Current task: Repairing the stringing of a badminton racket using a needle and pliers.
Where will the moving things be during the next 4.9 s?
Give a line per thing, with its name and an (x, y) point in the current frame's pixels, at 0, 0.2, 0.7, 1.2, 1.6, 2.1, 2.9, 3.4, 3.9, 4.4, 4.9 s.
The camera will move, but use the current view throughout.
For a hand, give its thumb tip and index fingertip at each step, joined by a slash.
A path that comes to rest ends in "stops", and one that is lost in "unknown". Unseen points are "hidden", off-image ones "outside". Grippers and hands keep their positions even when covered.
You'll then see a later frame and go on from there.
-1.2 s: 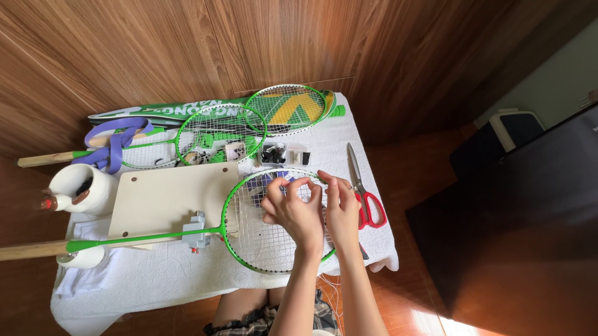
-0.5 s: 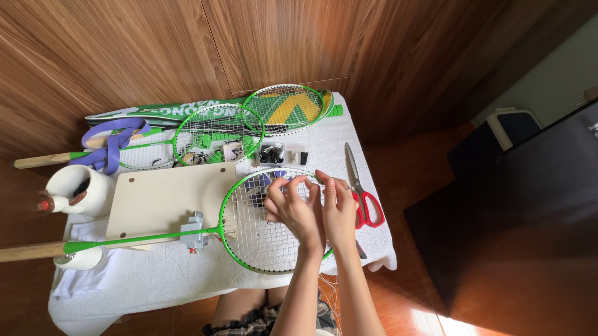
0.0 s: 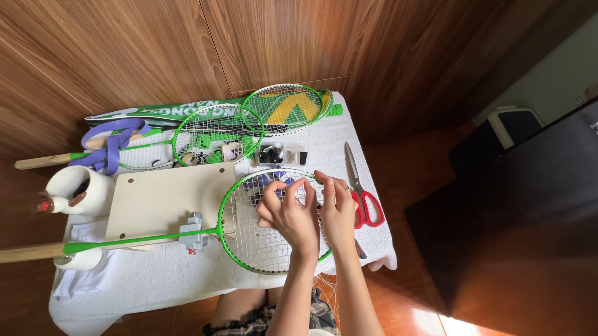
left hand: (310, 187)/(303, 185) (312, 189)/(306, 184) (312, 188)/(307, 187) (313, 187)/(307, 184) (279, 175)/(272, 161) (284, 172)/(288, 169) stops
right hand: (329, 180)/(317, 175) (329, 180)/(318, 174) (329, 180)/(317, 174) (329, 183)/(318, 175) (319, 184)/(318, 177) (310, 189)/(310, 181) (328, 199)/(336, 189) (321, 195)/(331, 189) (316, 190)/(324, 189) (309, 198)/(314, 191) (304, 193)/(310, 189)

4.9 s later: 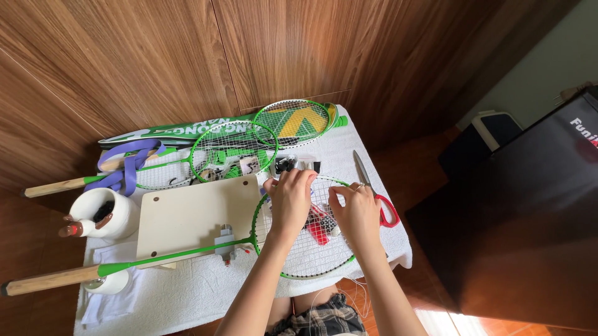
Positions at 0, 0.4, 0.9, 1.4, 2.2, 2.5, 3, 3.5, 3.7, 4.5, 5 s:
red-handled scissors: (373, 193) (373, 193) (373, 193) (373, 193) (373, 193) (373, 193) (373, 193) (373, 193) (373, 193) (370, 194) (389, 201)
left hand: (311, 178)/(314, 175) (316, 176)/(314, 170) (323, 179)/(325, 171) (324, 179)/(318, 171) (322, 179)/(314, 155) (324, 178)/(313, 154) (324, 178)/(316, 157) (323, 178)/(313, 155) (323, 178)/(314, 156) (312, 183)/(308, 166) (249, 213)/(245, 197)
right hand: (331, 194)/(335, 191) (328, 190)/(330, 189) (326, 190)/(340, 185) (325, 187)/(335, 177) (325, 188)/(331, 180) (328, 184)/(329, 181) (329, 184)/(329, 181) (327, 185)/(331, 182) (328, 185)/(327, 184) (364, 204)/(378, 201) (384, 203)/(390, 202)

